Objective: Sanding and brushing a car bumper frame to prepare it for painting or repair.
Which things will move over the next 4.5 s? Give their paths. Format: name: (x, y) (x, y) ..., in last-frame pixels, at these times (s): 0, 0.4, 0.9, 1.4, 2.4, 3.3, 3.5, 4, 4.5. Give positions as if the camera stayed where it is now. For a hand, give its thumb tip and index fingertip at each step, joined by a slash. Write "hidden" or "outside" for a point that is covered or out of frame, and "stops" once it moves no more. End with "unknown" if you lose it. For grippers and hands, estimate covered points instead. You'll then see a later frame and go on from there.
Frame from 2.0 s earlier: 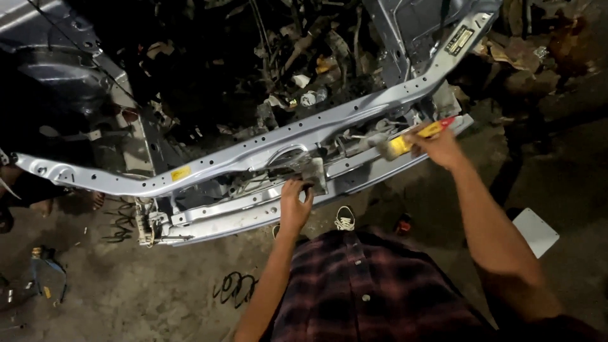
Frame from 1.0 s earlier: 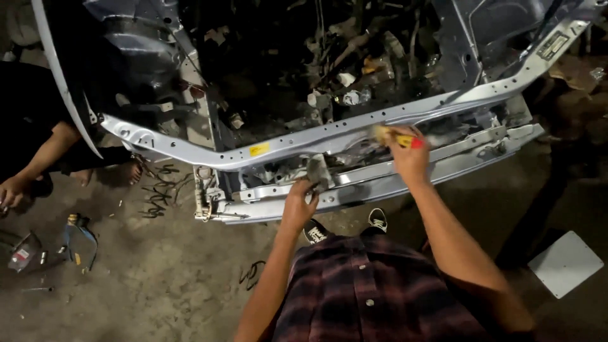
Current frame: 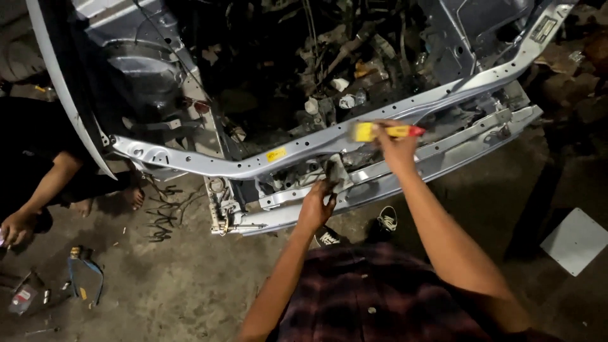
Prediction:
yellow paintbrush with red tip: (386, 132) (392, 106) (404, 107) (444, 94) (472, 80) (527, 61) (486, 75) (443, 90) (384, 112)
metal scraper with dark handle: (334, 177) (332, 177) (334, 176) (370, 158) (410, 98) (416, 98) (414, 97) (382, 111) (336, 130)
left hand: (336, 196)/(336, 186) (335, 196)/(337, 188) (338, 194)/(338, 188) (371, 170)/(370, 167) (413, 122)/(414, 107) (422, 121)/(419, 104) (419, 122)/(419, 102) (389, 125)/(386, 127) (341, 147)/(341, 142)
right hand: (371, 127)/(373, 124) (378, 107)/(384, 102) (389, 106)/(396, 102) (431, 96)/(435, 93) (459, 87)/(459, 83) (517, 68)/(522, 63) (472, 79)/(470, 76) (430, 95)/(430, 91) (370, 119)/(370, 113)

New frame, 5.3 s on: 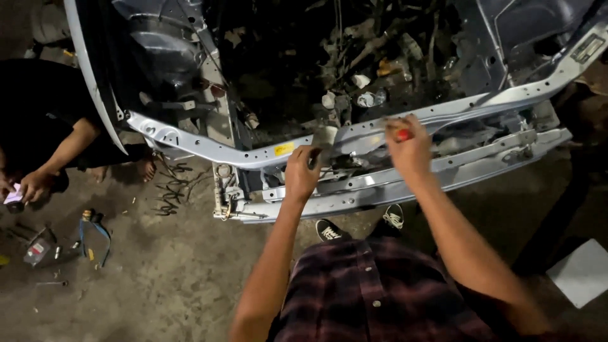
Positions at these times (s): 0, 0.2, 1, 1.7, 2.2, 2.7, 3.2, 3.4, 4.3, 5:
yellow paintbrush with red tip: (400, 131) (367, 139) (352, 138) (394, 122) (408, 136) (416, 139) (414, 143) (369, 170) (313, 151) (242, 151)
metal scraper with dark handle: (321, 144) (322, 143) (318, 166) (315, 168) (315, 170) (329, 176) (324, 192) (322, 188) (248, 182) (226, 181)
left hand: (321, 157)/(320, 150) (321, 156)/(306, 129) (319, 168)/(320, 161) (318, 174)/(317, 163) (318, 175)/(317, 165) (328, 183)/(328, 174) (322, 197)/(321, 189) (319, 191)/(318, 185) (249, 191)/(248, 183) (223, 192)/(224, 184)
right hand: (380, 133)/(398, 121) (354, 144)/(356, 135) (331, 141)/(337, 132) (375, 123)/(390, 115) (399, 133)/(400, 128) (401, 135)/(403, 130) (401, 141)/(403, 135) (356, 169)/(359, 160) (305, 148)/(307, 146) (228, 149)/(238, 145)

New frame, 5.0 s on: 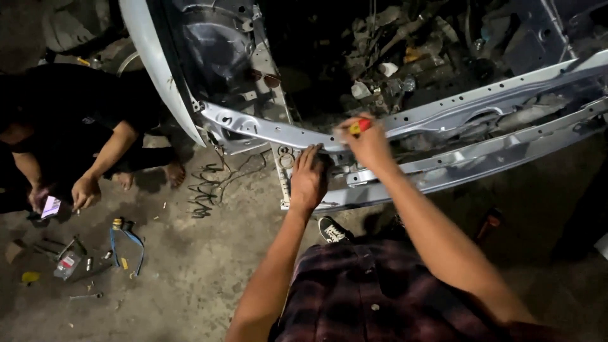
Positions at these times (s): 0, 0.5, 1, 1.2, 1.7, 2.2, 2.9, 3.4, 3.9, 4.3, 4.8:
yellow paintbrush with red tip: (353, 128) (336, 129) (346, 134) (392, 133) (370, 177) (378, 183) (384, 209) (392, 207) (399, 205) (382, 202) (399, 204)
metal scraper with dark handle: (326, 163) (322, 163) (321, 164) (322, 162) (329, 199) (338, 209) (359, 234) (352, 230) (343, 208) stops
left hand: (324, 174)/(324, 166) (324, 176)/(321, 166) (322, 177)/(320, 165) (322, 179)/(320, 168) (327, 204)/(327, 193) (335, 211)/(334, 204) (352, 238)/(351, 230) (350, 235)/(347, 226) (339, 212)/(339, 202) (341, 209)/(350, 192) (336, 213)/(343, 202)
right hand: (340, 127)/(347, 122) (320, 128)/(324, 123) (332, 136)/(334, 129) (381, 132)/(383, 126) (356, 170)/(358, 169) (367, 176)/(369, 173) (371, 209)/(372, 202) (377, 204)/(381, 197) (396, 194)/(399, 189) (369, 191)/(370, 188) (393, 189)/(397, 189)

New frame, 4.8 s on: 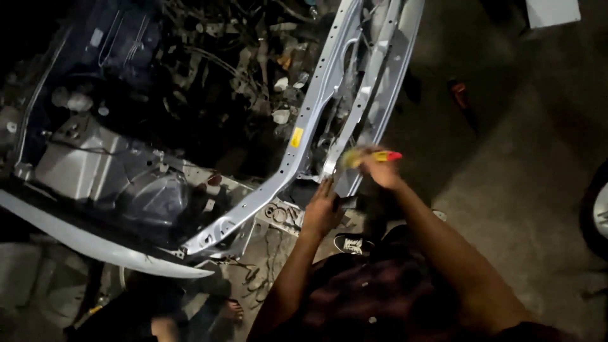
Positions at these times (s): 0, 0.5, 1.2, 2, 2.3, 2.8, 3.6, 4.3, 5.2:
yellow paintbrush with red tip: (372, 157) (395, 123) (399, 88) (391, 82) (393, 76) (415, 30) outside outside outside
metal scraper with dark handle: (342, 202) (350, 185) (371, 140) (374, 116) (370, 114) (385, 83) (399, 61) stops
left hand: (342, 210)/(337, 198) (349, 190)/(348, 181) (371, 147)/(368, 140) (375, 130)/(369, 118) (374, 129)/(367, 120) (392, 90)/(382, 84) (401, 67)/(397, 65) stops
right hand: (358, 152)/(360, 150) (384, 112)/(385, 111) (382, 82)/(386, 83) (377, 83)/(377, 84) (373, 79)/(376, 76) (400, 35)/(398, 33) outside outside outside

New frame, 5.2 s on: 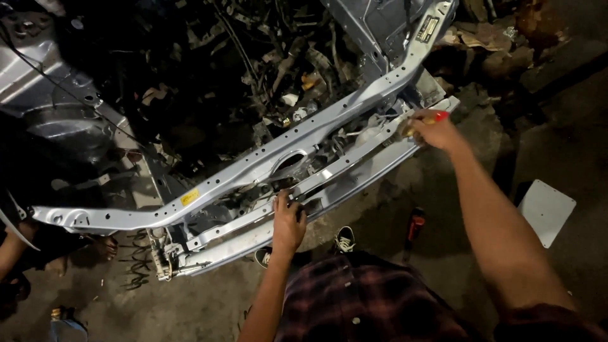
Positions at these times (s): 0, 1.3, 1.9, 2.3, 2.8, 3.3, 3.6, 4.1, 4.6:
yellow paintbrush with red tip: (424, 122) (315, 189) (258, 226) (235, 209) (253, 199) (248, 174) (244, 177) (276, 184) (312, 163)
metal scraper with dark handle: (307, 206) (259, 235) (218, 268) (212, 270) (208, 275) (210, 282) (209, 287) (221, 282) (242, 254)
left hand: (303, 213)/(302, 211) (254, 239)/(251, 238) (217, 273)/(212, 266) (209, 280)/(207, 268) (202, 281)/(204, 273) (204, 295)/(202, 283) (202, 301)/(201, 286) (214, 288)/(216, 281) (240, 256)/(241, 250)
right hand: (413, 124)/(413, 120) (303, 179)/(303, 179) (242, 221)/(244, 218) (222, 204)/(222, 204) (241, 190)/(240, 190) (233, 173)/(236, 170) (226, 179)/(231, 176) (263, 181)/(264, 178) (300, 155)/(299, 157)

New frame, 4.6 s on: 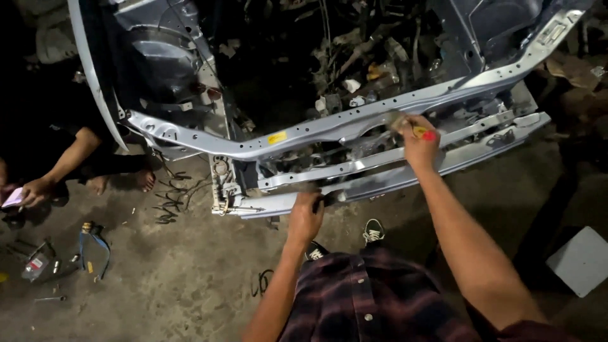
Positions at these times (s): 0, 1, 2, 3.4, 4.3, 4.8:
yellow paintbrush with red tip: (416, 130) (435, 121) (477, 107) (413, 88) (302, 119) (262, 134)
metal scraper with dark handle: (324, 199) (354, 181) (355, 179) (351, 180) (278, 192) (242, 202)
left hand: (322, 201)/(323, 196) (352, 180)/(349, 180) (350, 180)/(346, 179) (349, 184)/(346, 181) (278, 200)/(276, 197) (241, 211)/(241, 207)
right hand: (406, 120)/(404, 122) (422, 124)/(423, 119) (470, 99)/(469, 99) (385, 95)/(408, 86) (286, 120)/(291, 119) (249, 143)/(246, 134)

